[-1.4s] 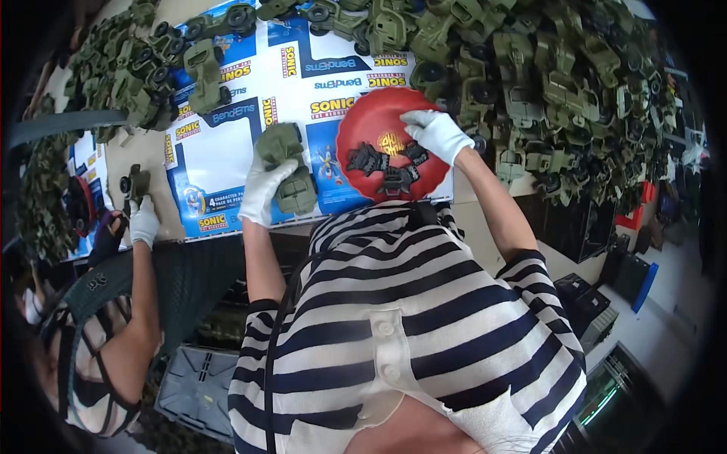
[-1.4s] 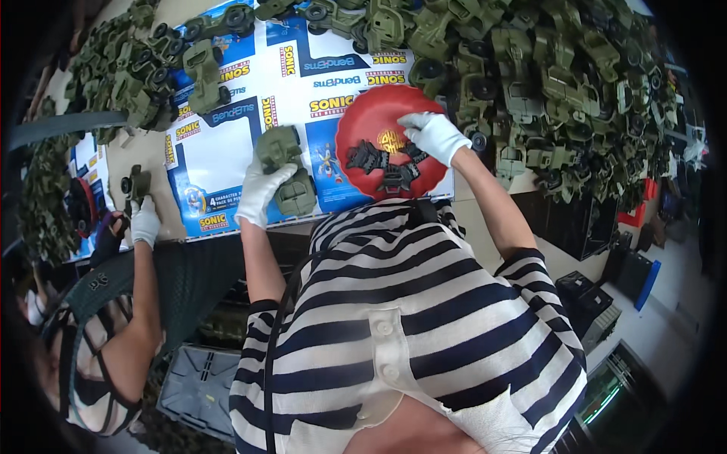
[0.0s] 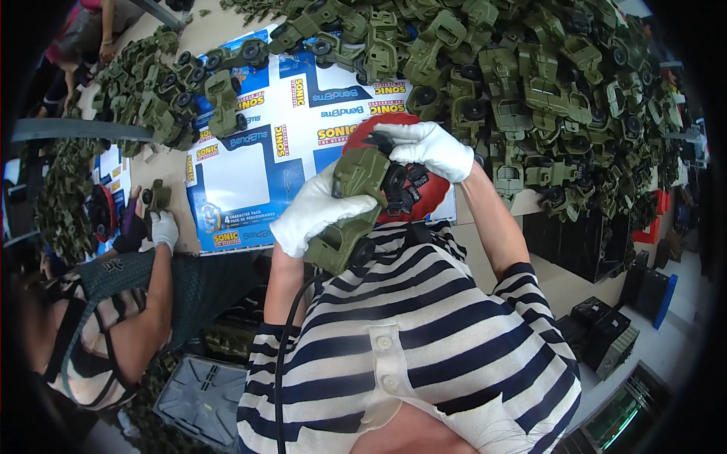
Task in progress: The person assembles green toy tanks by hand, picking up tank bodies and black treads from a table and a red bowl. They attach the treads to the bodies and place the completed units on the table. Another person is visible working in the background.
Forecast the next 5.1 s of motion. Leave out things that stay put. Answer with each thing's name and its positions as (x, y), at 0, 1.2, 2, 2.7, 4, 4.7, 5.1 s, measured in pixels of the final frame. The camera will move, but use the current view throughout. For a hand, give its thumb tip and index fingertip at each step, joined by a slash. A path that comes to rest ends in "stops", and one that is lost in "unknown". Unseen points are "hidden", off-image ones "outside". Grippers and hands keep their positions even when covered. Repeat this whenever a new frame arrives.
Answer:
green toy vehicle: (351, 207) (380, 195) (362, 187) (637, 167) hidden hidden hidden
green toy vehicle: hidden (274, 154) (274, 154) (282, 147) (272, 167) (313, 195) (342, 205)
small black plastic part: (372, 178) (372, 178) (372, 178) (372, 178) (384, 165) (384, 127) (367, 142)
left hand: (373, 203)/(369, 163) (394, 185)/(356, 139) (326, 143)/(319, 132) (283, 156)/(266, 124) (293, 190)/(290, 190) (307, 180)/(310, 162) (341, 198)/(343, 167)
right hand: (393, 159)/(375, 129) (388, 130)/(377, 133) (368, 174)/(372, 129) (637, 184)/(636, 163) (398, 163)/(399, 147) (374, 136)/(370, 122) (380, 145)/(360, 133)

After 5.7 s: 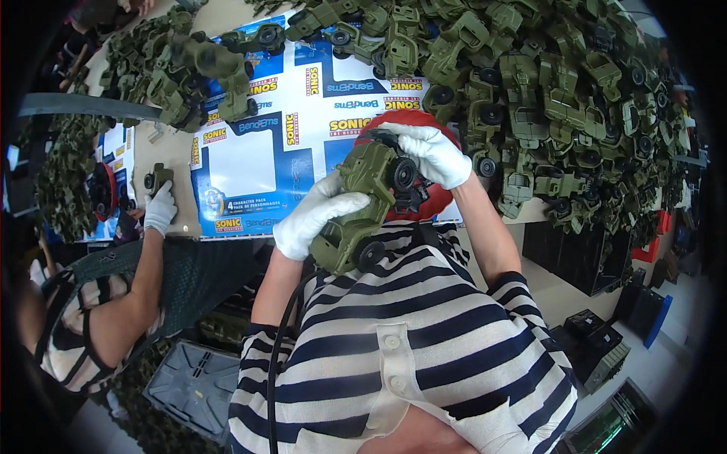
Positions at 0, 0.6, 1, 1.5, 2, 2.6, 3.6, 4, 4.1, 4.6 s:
green toy vehicle: (359, 207) (361, 199) (360, 209) (376, 226) (607, 210) hidden hidden hidden hidden hidden
green toy vehicle: hidden hidden hidden hidden hidden (363, 271) (348, 249) (406, 299) (402, 299) (379, 265)
small black plastic part: hidden hidden hidden hidden hidden hidden hidden (453, 188) (453, 188) (409, 159)
small black plastic part: hidden hidden hidden hidden hidden hidden hidden (436, 195) (436, 195) (405, 168)
left hand: (367, 199)/(373, 170) (376, 194)/(360, 149) (355, 182)/(366, 134) (375, 186)/(386, 153) (541, 217)/(539, 179) (460, 254)/(452, 253) (348, 246)/(349, 241) (402, 302)/(395, 280) (404, 301)/(384, 281) (390, 260)/(362, 223)
right hand: (401, 141)/(380, 128) (399, 133)/(375, 131) (383, 173)/(387, 144) (365, 234)/(402, 163) (604, 228)/(610, 216) (656, 172)/(658, 167) (453, 239)/(447, 238) (468, 217)/(466, 218) (458, 194)/(452, 185) (424, 145)/(424, 140)

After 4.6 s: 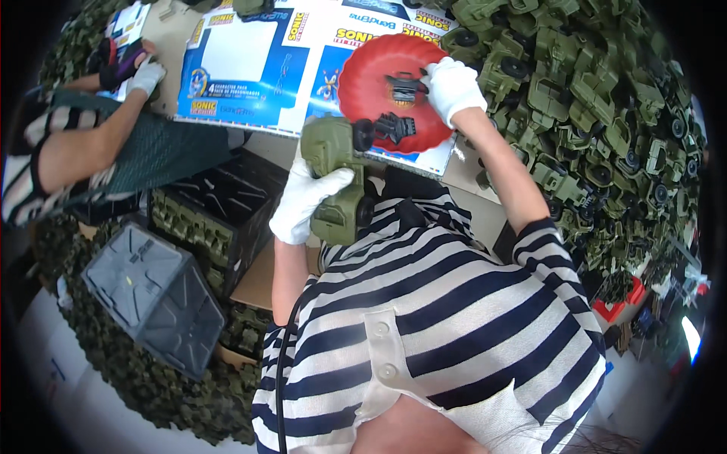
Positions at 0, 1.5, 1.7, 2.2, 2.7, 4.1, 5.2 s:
green toy vehicle: (336, 179) (294, 108) (310, 111) (302, 119) (587, 187) hidden hidden
green toy vehicle: hidden hidden hidden hidden (217, 23) (301, 39) (307, 56)
small black plastic part: (409, 84) (343, 50) (345, 39) (322, 45) (622, 161) hidden hidden
small black plastic part: (402, 95) (326, 36) stops
small black plastic part: hidden hidden hidden hidden hidden (399, 130) (403, 65)
left hand: (349, 176)/(333, 129) (321, 112)/(349, 67) (319, 92)/(335, 30) (320, 66)/(332, 42) (454, 105)/(464, 39) (312, 62)/(303, 32) (356, 104)/(378, 74)
right hand: (431, 81)/(433, 78) (372, 69)/(359, 52) (389, 46)/(355, 41) (317, 72)/(344, 47) (525, 202)/(543, 183) (408, 145)/(413, 122) (411, 82)/(399, 54)

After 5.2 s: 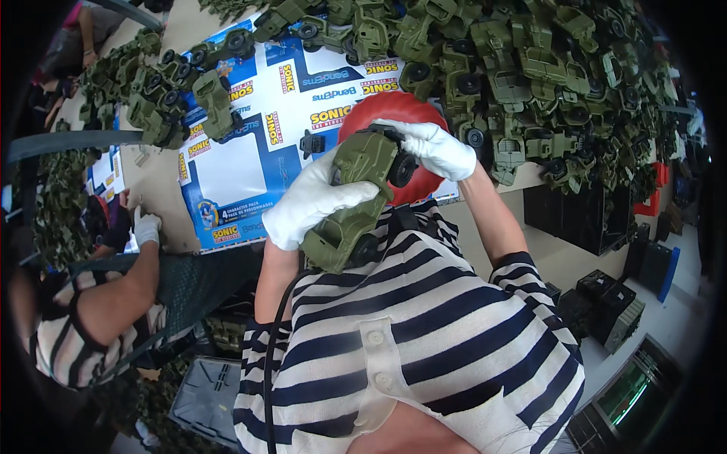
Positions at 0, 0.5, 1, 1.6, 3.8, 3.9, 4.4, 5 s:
green toy vehicle: (354, 200) (349, 185) (351, 167) (345, 199) hidden hidden hidden hidden
green toy vehicle: (216, 106) (216, 106) (216, 106) (216, 106) (216, 106) (216, 106) (224, 144) (221, 177)
small black plastic part: (312, 144) (312, 144) (312, 144) (312, 144) (312, 144) (312, 144) (312, 144) (299, 132)
small black plastic part: (386, 132) (378, 127) (364, 126) (353, 150) hidden hidden hidden hidden
left hand: (374, 190)/(373, 151) (373, 179)/(369, 143) (373, 160)/(354, 114) (341, 175)/(350, 131) (270, 136)/(251, 134) (251, 127)/(232, 128) (220, 131)/(218, 147) (246, 183)/(247, 150)
right hand: (401, 144)/(378, 123) (398, 135)/(374, 118) (366, 151)/(368, 115) (358, 168)/(362, 137) (662, 92)/(662, 86) (660, 98)/(660, 91) (351, 168)/(346, 152) (310, 146)/(311, 122)

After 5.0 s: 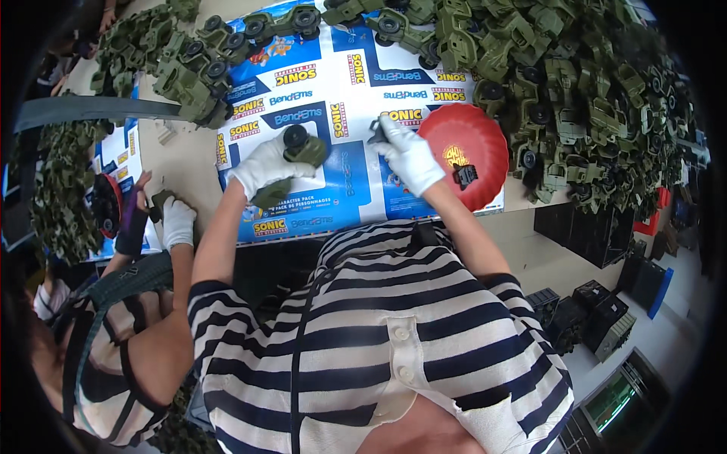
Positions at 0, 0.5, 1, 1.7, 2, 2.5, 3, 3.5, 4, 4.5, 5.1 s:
green toy vehicle: (286, 168) (394, 224) (391, 223) (417, 220) (411, 202) (648, 69) hidden hidden hidden hidden hidden
green toy vehicle: (283, 24) (283, 24) (283, 24) (283, 24) (283, 24) (283, 24) (283, 24) (310, 53) (354, 163) (364, 169) (406, 206)
small black plastic part: (379, 131) (412, 139) (415, 142) (409, 153) (373, 138) hidden hidden hidden hidden hidden hidden
small black plastic part: (465, 175) (465, 175) (465, 175) (465, 175) (465, 175) (465, 175) (465, 175) (465, 176) (466, 149) (464, 153) (433, 137)
left hand: (311, 176)/(307, 138) (375, 173)/(394, 149) (367, 167)/(390, 151) (419, 180)/(398, 143) (358, 147)/(356, 131) (425, 107)/(413, 95) (295, 50)/(282, 29) (307, 59)/(307, 48) (347, 148)/(314, 120) (375, 172)/(350, 130) (414, 202)/(406, 153)
right hand: (382, 145)/(384, 120) (436, 151)/(407, 128) (435, 150)/(406, 131) (414, 167)/(411, 140) (389, 168)/(399, 132) (650, 87)/(648, 77) (654, 93)/(661, 85) (458, 190)/(474, 160) (463, 171)/(482, 145) (477, 161)/(461, 142) (451, 154)/(429, 133)

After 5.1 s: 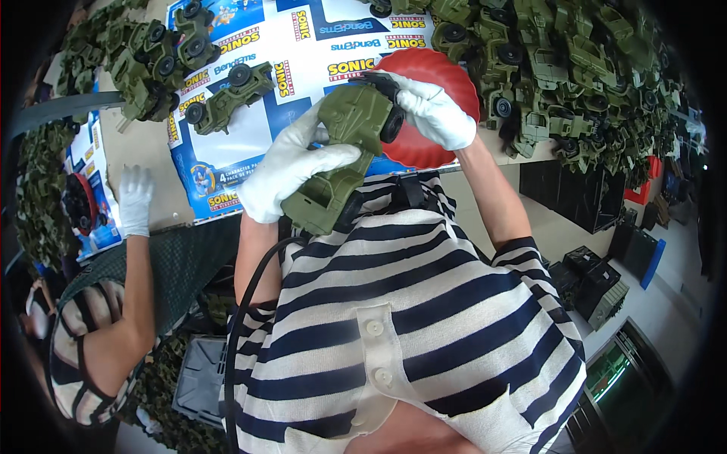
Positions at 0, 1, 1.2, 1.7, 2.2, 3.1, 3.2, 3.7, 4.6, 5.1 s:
green toy vehicle: (342, 157) (371, 159) (370, 164) (531, 94) hidden hidden hidden hidden hidden hidden
green toy vehicle: (229, 98) (229, 98) (229, 98) (229, 98) (229, 98) (229, 98) (227, 96) (264, 96) (474, 176) hidden
red bowl: (423, 108) (423, 108) (423, 108) (423, 108) (423, 108) (423, 108) (423, 108) (422, 106) (503, 208) (563, 228)
small black plastic part: (376, 79) (361, 94) (354, 97) (516, 30) hidden hidden hidden hidden hidden hidden
left hand: (354, 152)/(346, 101) (371, 127)/(345, 85) (356, 115)/(344, 89) (432, 110)/(385, 30) (356, 98)/(352, 91) (270, 110)/(245, 90) (241, 113)/(217, 78) (273, 91)/(261, 96) (501, 193)/(490, 180) (585, 208)/(574, 199)
right hand: (400, 97)/(375, 78) (366, 112)/(358, 86) (361, 108)/(357, 92) (535, 145)/(537, 109) unknown

